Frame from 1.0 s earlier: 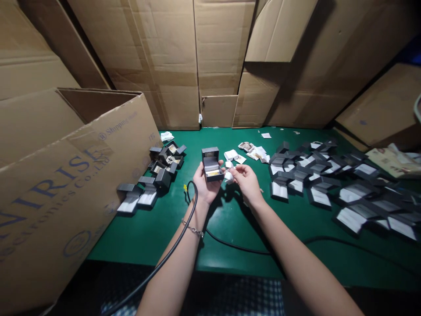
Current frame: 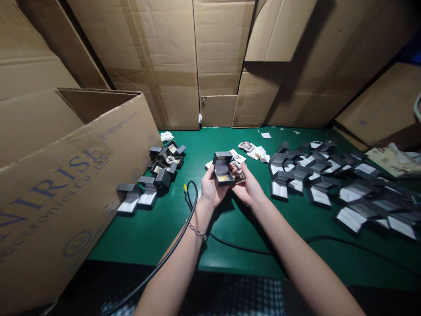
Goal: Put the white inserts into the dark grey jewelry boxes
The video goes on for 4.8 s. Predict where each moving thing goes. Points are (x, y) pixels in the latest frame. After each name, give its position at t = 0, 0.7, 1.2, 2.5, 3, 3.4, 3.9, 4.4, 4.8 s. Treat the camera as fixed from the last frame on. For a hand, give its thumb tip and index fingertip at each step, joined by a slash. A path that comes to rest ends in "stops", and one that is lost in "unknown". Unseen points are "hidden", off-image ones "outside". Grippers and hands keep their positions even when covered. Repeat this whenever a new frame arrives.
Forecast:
white insert: (237, 171) (235, 171) (231, 172) (231, 171) (229, 174) (231, 175) (231, 174) (231, 172) (221, 174)
left hand: (214, 164)/(229, 161) (210, 163)/(224, 161) (208, 163)/(222, 160) (207, 164)/(216, 159) (215, 164)/(217, 159) (218, 165)/(219, 159) (219, 166)/(221, 161) (220, 167)/(221, 162) (211, 164)/(213, 161)
right hand: (238, 160)/(235, 163) (236, 162)/(233, 165) (231, 166)/(228, 169) (233, 167)/(233, 165) (225, 173)/(227, 168) (225, 176)/(224, 171) (224, 177)/(223, 171) (223, 174)/(226, 170) (226, 173)/(227, 168)

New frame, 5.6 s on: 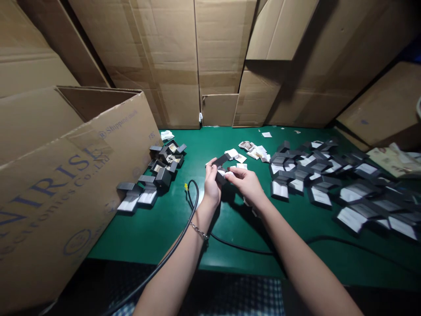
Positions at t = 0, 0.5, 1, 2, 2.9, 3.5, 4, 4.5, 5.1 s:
left hand: (215, 163)/(216, 160) (214, 164)/(215, 159) (213, 163)/(211, 157) (216, 166)/(225, 166) (215, 164)/(224, 163) (213, 165)/(222, 167) (213, 166)/(221, 167) (212, 166)/(218, 167) (209, 164)/(218, 163)
right hand: (224, 174)/(225, 170) (223, 175)/(224, 170) (223, 173)/(221, 167) (222, 177)/(220, 174) (221, 177)/(225, 179) (222, 178)/(218, 177) (222, 178)/(221, 178) (224, 179)/(219, 179) (225, 178)/(219, 181)

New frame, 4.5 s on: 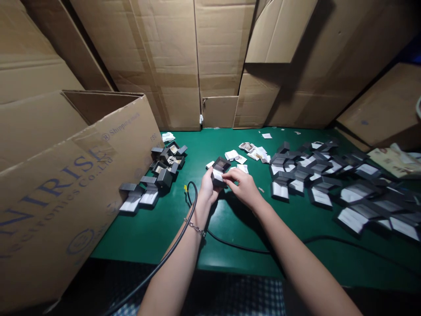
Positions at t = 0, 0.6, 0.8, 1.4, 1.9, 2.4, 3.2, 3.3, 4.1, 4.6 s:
dark grey jewelry box: (220, 172) (218, 170) (219, 169) (216, 167) (223, 173) (226, 173) (215, 167) (217, 166) (216, 167) (238, 161)
white insert: (218, 176) (217, 175) (217, 175) (216, 170) (219, 177) (222, 178) (215, 170) (219, 170) (217, 169) (239, 167)
right hand: (224, 179)/(220, 180) (225, 179)/(220, 182) (226, 179)/(219, 182) (222, 181)/(217, 170) (221, 181)/(215, 181) (222, 182)/(218, 183) (219, 184)/(213, 171) (226, 180)/(218, 167) (226, 178)/(219, 172) (246, 178)/(243, 175)

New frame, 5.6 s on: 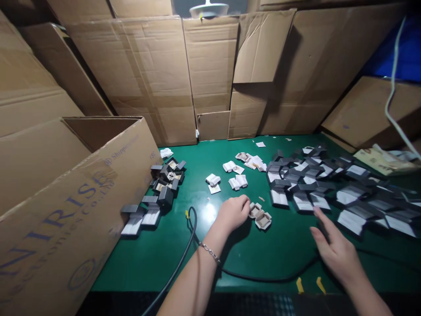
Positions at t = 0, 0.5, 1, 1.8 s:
left hand: (246, 203)/(249, 207) (247, 202)/(249, 205) (251, 208)/(253, 211) (259, 210)/(259, 214)

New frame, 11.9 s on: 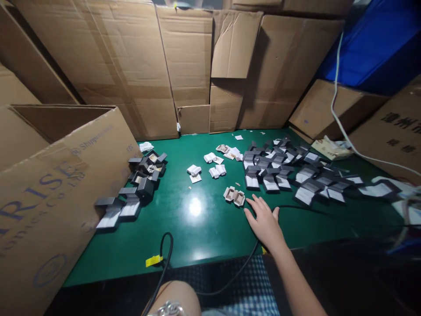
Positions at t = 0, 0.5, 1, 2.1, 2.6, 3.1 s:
dark grey jewelry box: (161, 160) (161, 160) (161, 160) (161, 160) (158, 156) (188, 154)
right hand: (248, 208)/(246, 200) (248, 209)/(246, 202) (263, 218)/(257, 212) (199, 172)/(194, 168) (168, 158)/(167, 161) (200, 158)/(196, 159)

